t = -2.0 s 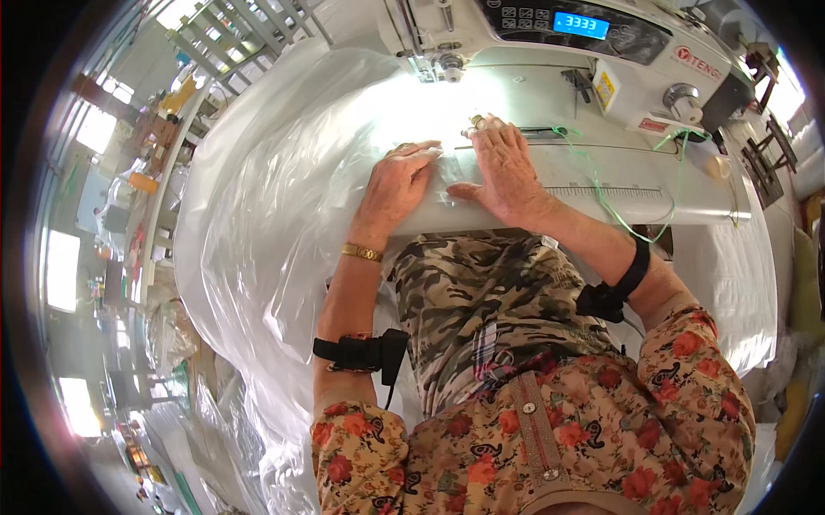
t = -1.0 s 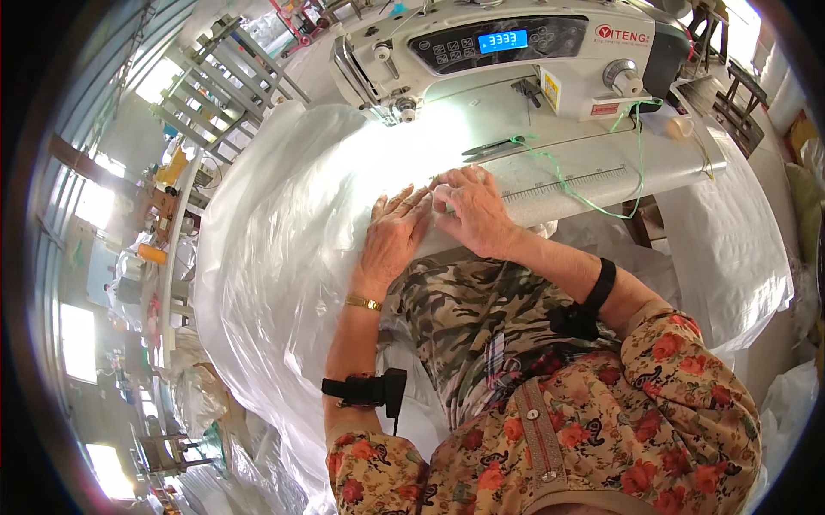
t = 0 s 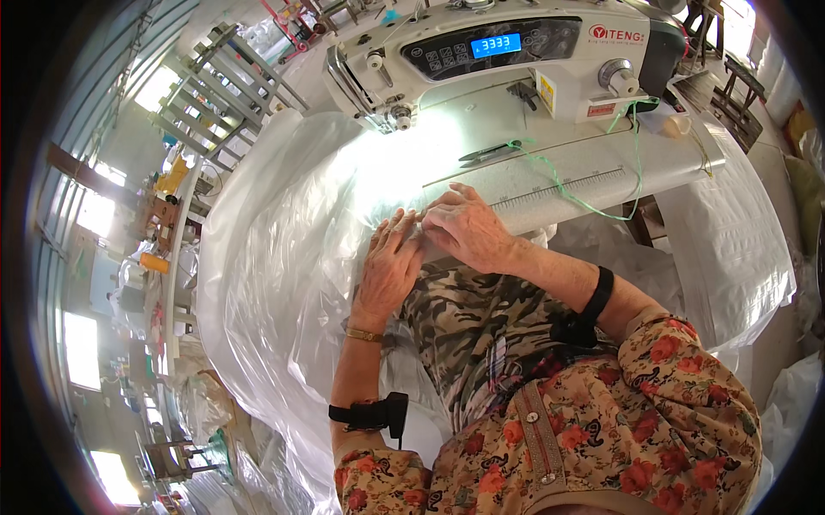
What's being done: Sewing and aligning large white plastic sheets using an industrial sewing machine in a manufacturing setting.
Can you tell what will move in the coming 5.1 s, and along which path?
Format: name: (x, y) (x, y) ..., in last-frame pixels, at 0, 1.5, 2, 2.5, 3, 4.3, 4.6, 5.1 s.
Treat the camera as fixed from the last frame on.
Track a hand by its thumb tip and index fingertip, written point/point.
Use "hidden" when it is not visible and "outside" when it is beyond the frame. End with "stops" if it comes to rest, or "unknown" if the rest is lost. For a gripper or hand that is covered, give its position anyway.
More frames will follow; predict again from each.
translucent plastic sheet: (290, 257) (285, 226) (278, 256) (275, 259) (281, 248) (349, 257) (361, 255) (394, 296)
black thread snips: (487, 152) (487, 152) (487, 152) (446, 172) (409, 163) hidden (473, 153) (473, 153)
left hand: (421, 248)/(419, 228) (392, 184)/(387, 164) (347, 175)/(344, 172) (343, 205)/(342, 202) (351, 207)/(350, 202) (303, 236)/(284, 231) (274, 295)/(273, 302) (355, 229)/(348, 211)
right hand: (432, 236)/(431, 227) (423, 193)/(425, 177) (429, 185)/(432, 165) (463, 179)/(462, 172) (422, 176)/(424, 175) (495, 246)/(479, 257) (481, 243)/(466, 254) (442, 183)/(435, 194)

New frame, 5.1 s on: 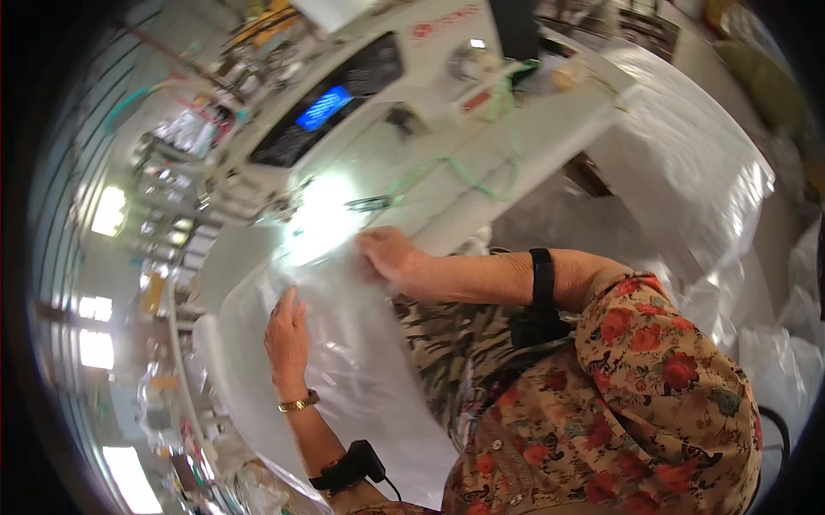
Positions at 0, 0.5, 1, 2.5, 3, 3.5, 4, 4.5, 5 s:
translucent plastic sheet: (342, 360) (359, 356) (360, 378) (240, 337) (324, 266) (248, 343) (250, 315) (252, 298) (253, 287)
white woven plastic sheet: (567, 225) (567, 225) (612, 247) (426, 349) (447, 355) (435, 257) (355, 292) (248, 390) (311, 380)
left hand: (300, 307)/(290, 293) (305, 296)/(295, 291) (288, 308)/(280, 291) (375, 395)/(383, 378) (406, 415)/(412, 403) (402, 411)/(407, 399) (357, 415)/(359, 402) (225, 494)/(220, 487) (267, 326)/(261, 294)
right hand: (353, 241)/(352, 252) (627, 276)/(634, 248) (637, 322)/(641, 322) (563, 273)/(551, 252) (652, 299)/(613, 290) (581, 12)/(463, 35) (482, 110)/(462, 124) (294, 248)/(303, 257) (323, 276)/(335, 259)

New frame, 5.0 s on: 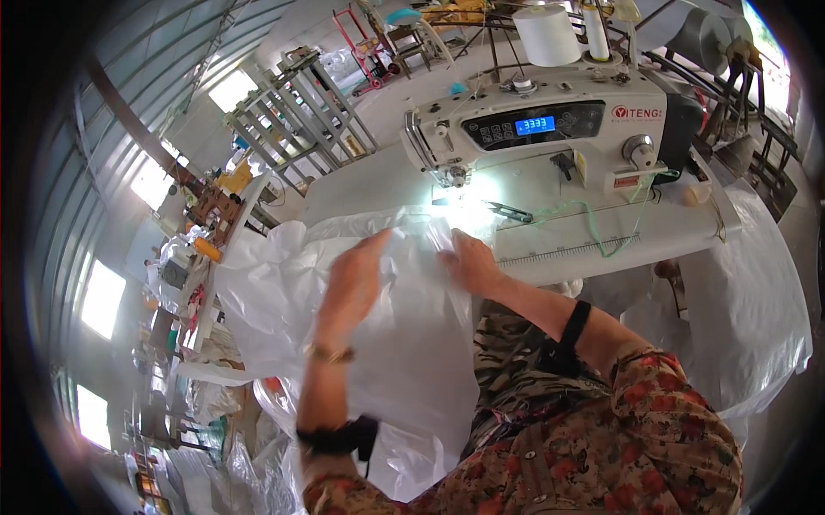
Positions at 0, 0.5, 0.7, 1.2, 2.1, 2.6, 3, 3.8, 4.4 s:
translucent plastic sheet: (374, 225) (367, 238) (368, 250) (358, 252) (336, 251) (349, 244) (458, 293) (457, 293) (440, 306)
white woven plastic sheet: (367, 328) (343, 334) (336, 353) (337, 354) (336, 337) (336, 334) (333, 332) (334, 339) (335, 340)
left hand: (375, 260)/(385, 233) (439, 272)/(425, 247) (414, 285)/(399, 269) (426, 267)/(419, 267) (429, 237)/(418, 235) (437, 250)/(430, 250) (427, 248)/(422, 247) (426, 256)/(413, 257) (420, 252)/(409, 253)
right hand: (438, 251)/(452, 244) (469, 248)/(468, 232) (457, 287)/(447, 264) (455, 281)/(444, 256) (444, 265)/(450, 261) (473, 234)/(471, 229) (455, 253)/(451, 246) (451, 254)/(451, 239) (433, 261)/(439, 259)

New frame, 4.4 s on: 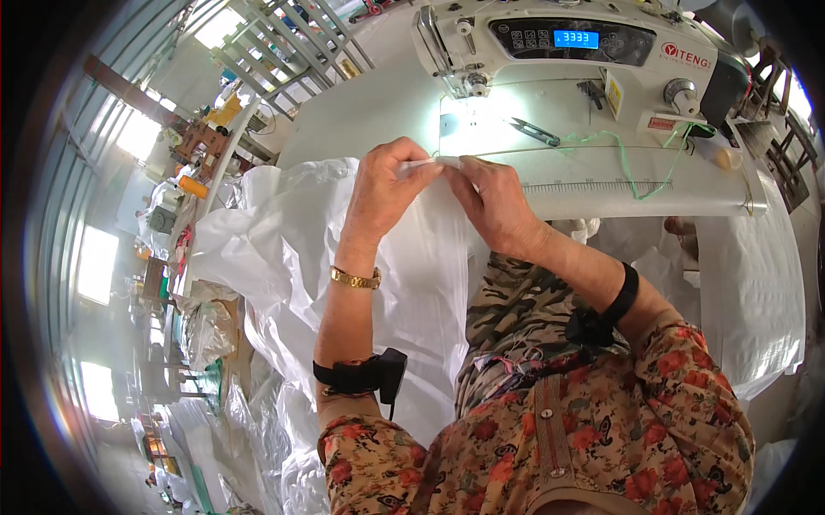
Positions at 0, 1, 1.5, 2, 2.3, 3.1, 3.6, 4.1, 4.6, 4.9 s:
translucent plastic sheet: (458, 232) (458, 180) (493, 160) (483, 149) (482, 142) (488, 143) (495, 139) hidden hidden hidden
white woven plastic sheet: (329, 270) (402, 252) (427, 224) (422, 224) (421, 225) (422, 230) (371, 240) (349, 254) (346, 247) (344, 242)
left hand: (438, 166)/(424, 166) (420, 93)/(416, 107) (447, 51)/(444, 63) (439, 50)/(437, 68) (442, 48)/(440, 69) (434, 81)/(430, 100) (471, 123)/(466, 140) (480, 130)/(461, 161) (477, 131)/(464, 146) (482, 123)/(470, 136)
right hand: (452, 177)/(458, 175) (452, 238)/(437, 262) (488, 207)/(484, 218) (481, 222)/(479, 186) (465, 229)/(480, 217) (495, 186)/(499, 172) (489, 160)/(481, 178) (494, 195)/(495, 145) (501, 187)/(502, 167) (491, 141)/(484, 169)

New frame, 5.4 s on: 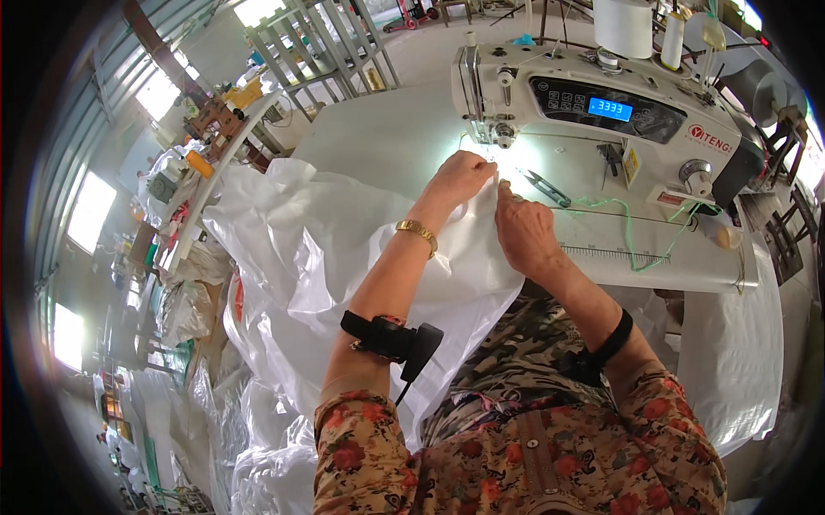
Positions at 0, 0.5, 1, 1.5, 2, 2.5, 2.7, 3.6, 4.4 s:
translucent plastic sheet: hidden hidden (503, 247) (494, 255) (481, 248) (475, 242) (471, 245) (471, 238) (462, 266)
white woven plastic sheet: (342, 264) (348, 264) (349, 257) (352, 249) (351, 238) (347, 229) (343, 229) (340, 229) (337, 251)
left hand: (498, 170)/(479, 184) (496, 176)/(487, 175) (501, 216)/(499, 195) (485, 211)/(488, 186) (477, 199)/(484, 178) (477, 188)/(479, 175) (467, 191)/(477, 178) (463, 193)/(478, 182) (405, 207)/(388, 181)
right hand: (504, 210)/(507, 185) (513, 192)/(505, 184) (505, 198)/(506, 191) (500, 195)/(501, 188) (499, 194)/(502, 192) (502, 153)/(510, 149) (498, 155)/(506, 152) (503, 154)/(512, 150) (450, 309)/(454, 314)

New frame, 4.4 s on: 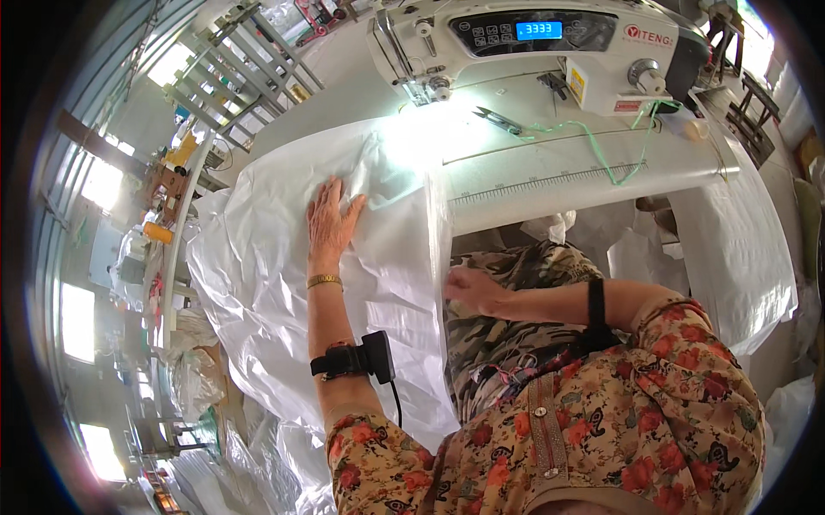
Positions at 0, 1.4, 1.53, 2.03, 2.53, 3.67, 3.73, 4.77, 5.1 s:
translucent plastic sheet: (438, 238) (436, 246) (465, 275) (497, 272) (484, 274) (491, 289) (494, 290) (478, 291) (483, 283)
white woven plastic sheet: (309, 264) (314, 257) (321, 251) (336, 264) (340, 290) (349, 313) (351, 315) (341, 314) (347, 309)
left hand: (362, 198)/(338, 179) (357, 197)/(335, 180) (352, 203)/(334, 187) (399, 260)/(378, 234) (449, 345)/(444, 334) (480, 350)/(470, 338) (480, 349)/(470, 337) (453, 354)/(445, 333) (452, 362)/(450, 362)
right hand: (441, 285)/(447, 289) (451, 281)/(450, 287) (489, 277)/(493, 293) (534, 285)/(548, 281) (474, 321)/(473, 318) (507, 366)/(487, 366) (504, 368)/(481, 362) (510, 363)/(505, 366) (486, 378)/(489, 367)

